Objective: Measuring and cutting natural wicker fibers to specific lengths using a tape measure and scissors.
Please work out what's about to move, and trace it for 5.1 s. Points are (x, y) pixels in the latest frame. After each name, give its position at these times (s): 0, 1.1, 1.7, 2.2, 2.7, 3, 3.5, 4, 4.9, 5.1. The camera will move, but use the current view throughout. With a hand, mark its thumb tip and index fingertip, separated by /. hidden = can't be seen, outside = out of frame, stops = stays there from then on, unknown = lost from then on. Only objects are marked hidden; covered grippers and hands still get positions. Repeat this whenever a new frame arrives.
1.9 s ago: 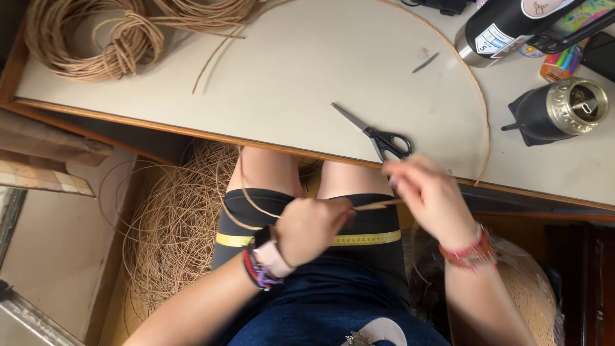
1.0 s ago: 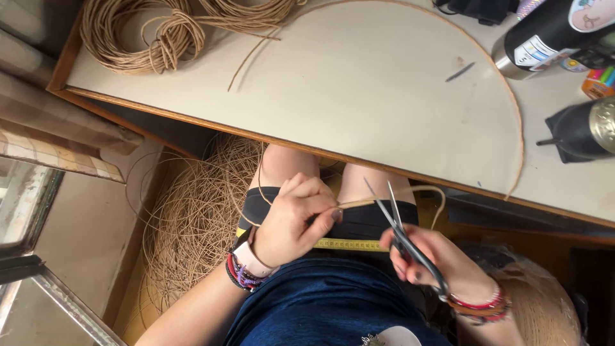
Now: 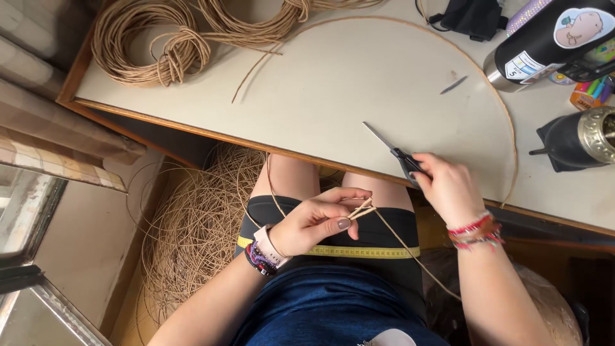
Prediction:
bunch of wicker strands: (357, 211) (385, 173) (360, 203) (343, 196) (353, 195) (386, 247) (381, 239) (369, 225) (375, 212) (375, 222)
left hand: (350, 224)/(355, 237) (384, 182)/(399, 191) (336, 217)/(334, 218) (273, 193)/(271, 198) (262, 195)/(272, 190) (400, 262)/(375, 240) (380, 259)/(368, 210) (350, 228)/(321, 194) (329, 216)/(322, 218) (335, 199)/(329, 180)
right hand: (418, 175)/(415, 158) (387, 209)/(380, 183) (412, 229)/(411, 235) (465, 236)/(473, 247) (476, 235)/(481, 250) (390, 244)/(406, 252) (407, 246)/(407, 248) (431, 242)/(422, 237) (461, 238)/(465, 245) (453, 245)/(461, 253)

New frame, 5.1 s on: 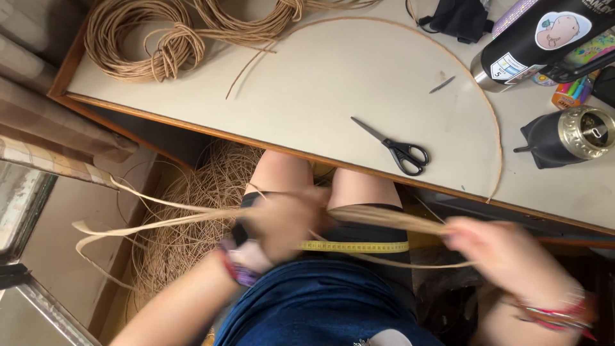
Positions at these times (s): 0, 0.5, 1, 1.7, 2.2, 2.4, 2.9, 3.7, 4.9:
black-handled scissors: (393, 146) (393, 146) (393, 146) (393, 146) (393, 146) (393, 146) (393, 146) (393, 146) (405, 229)
bunch of wicker strands: (370, 219) (366, 191) (365, 193) (379, 229) (365, 218) (378, 223) (377, 224) (358, 220) (321, 180)
left hand: (331, 196)/(325, 178) (286, 195)/(274, 199) (302, 178)/(286, 180) (373, 235)/(359, 208) (343, 225)/(324, 207) (363, 226)/(345, 230) (364, 226)/(352, 227) (304, 217)/(297, 220) (315, 192)/(320, 207)
right hand: (446, 241)/(454, 248) (466, 240)/(466, 242) (469, 229)/(472, 242) (403, 233)/(405, 235) (416, 229)/(415, 229) (410, 231)/(406, 232) (402, 230)/(389, 226) (432, 232)/(433, 242) (401, 228)/(388, 225)

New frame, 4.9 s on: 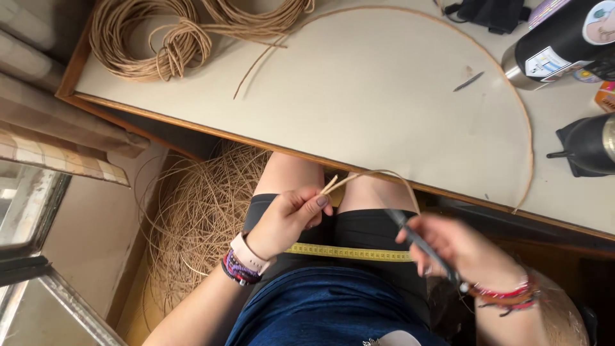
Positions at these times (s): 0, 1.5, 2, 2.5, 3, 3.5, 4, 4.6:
black-handled scissors: (421, 244) (423, 148) stops
bunch of wicker strands: (332, 186) (366, 205) (367, 209) (367, 214) (340, 176) (352, 173) (344, 192) (370, 207)
left hand: (325, 199)/(330, 215) (359, 213)/(362, 236) (360, 218)/(365, 239) (363, 219)/(368, 244) (346, 186)/(362, 193) (356, 176)/(373, 193) (284, 147)/(295, 153) (300, 201)/(311, 196)
right hand: (416, 238)/(401, 234) (389, 196)/(375, 189) (380, 203)/(383, 187) (380, 206)/(380, 201) (386, 208)/(376, 184) (370, 202)/(373, 192) (417, 225)/(418, 250) (474, 242)/(473, 239)

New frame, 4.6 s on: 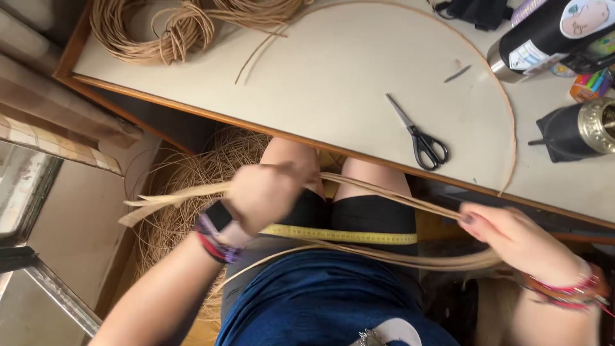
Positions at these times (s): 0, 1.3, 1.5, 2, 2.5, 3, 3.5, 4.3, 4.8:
bunch of wicker strands: (365, 188) (369, 181) (378, 204) (370, 176) (368, 179) (374, 190) (365, 189) (367, 207) (363, 193)
left hand: (299, 181)/(309, 177) (283, 177)/(279, 180) (341, 198)/(331, 187) (294, 177)/(274, 172) (279, 173)/(272, 174) (292, 183)/(288, 189) (306, 192)/(286, 195) (339, 200)/(320, 182) (308, 193)/(290, 185)
right hand: (463, 221)/(461, 219) (478, 214)/(490, 229) (421, 219)/(419, 219) (465, 224)/(465, 229) (471, 215)/(487, 230) (494, 227)/(505, 242) (457, 220)/(465, 232) (424, 224)/(425, 224) (436, 221)/(443, 227)

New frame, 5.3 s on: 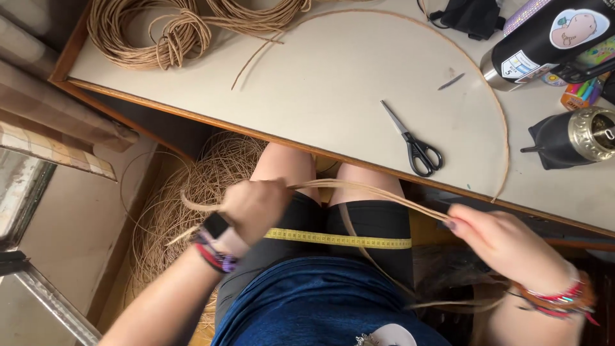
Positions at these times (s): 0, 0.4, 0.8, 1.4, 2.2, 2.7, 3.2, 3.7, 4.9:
black-handled scissors: (411, 140) (411, 140) (411, 140) (411, 140) (410, 144) (406, 234) (387, 229) (417, 145) hidden
yellow tape measure: (327, 239) (327, 239) (327, 239) (327, 239) (327, 239) (327, 239) (327, 239) (327, 239) (257, 250)
bunch of wicker strands: (360, 187) (363, 202) (381, 224) (370, 221) (362, 196) (331, 187) (365, 230) (371, 207) hidden
single long wicker strand: hidden hidden hidden hidden (427, 228) (405, 189) (393, 200) (412, 225) (298, 210)
left hand: (297, 189)/(272, 195) (328, 163)/(312, 168) (374, 230)/(357, 227) (350, 222)/(338, 225) (354, 203)/(352, 217) (324, 193)/(325, 209) (348, 236)/(348, 248) (360, 217)/(356, 231) (293, 239)/(285, 238)
right hand: (448, 228)/(454, 234) (436, 230)/(441, 235) (404, 226)/(387, 216) (402, 225)/(389, 224) (417, 177)/(423, 149) (403, 250)/(393, 240) (383, 251)/(368, 251) (422, 172)/(429, 149) (320, 222)/(319, 225)

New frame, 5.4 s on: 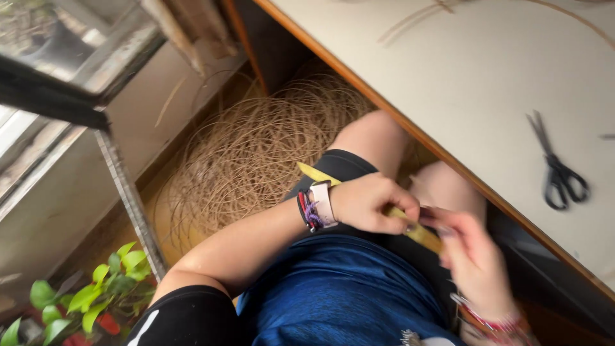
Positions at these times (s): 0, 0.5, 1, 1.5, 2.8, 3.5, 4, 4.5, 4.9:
yellow tape measure: (411, 229) (402, 211) (389, 198) (391, 190) (356, 184) (415, 250) (425, 247) (373, 220) (455, 270)
single long wicker strand: (419, 219) (406, 207) (386, 196) (385, 181) (325, 186) (390, 238) (410, 244) (340, 220) (438, 266)
left hand: (404, 222)/(404, 226) (393, 207)/(394, 205) (376, 202)/(377, 190) (375, 180)/(376, 174) (411, 235)/(406, 230) (403, 236)/(406, 214) (347, 195)/(345, 194) (445, 285)/(440, 281) (406, 243)/(397, 243)
right hand: (448, 232)/(438, 223) (425, 224)/(414, 219) (410, 221)/(402, 221) (399, 210)/(399, 209) (416, 244)/(409, 252) (439, 272)/(429, 274) (484, 302)/(473, 298) (464, 297)/(457, 294) (493, 313)/(487, 307)

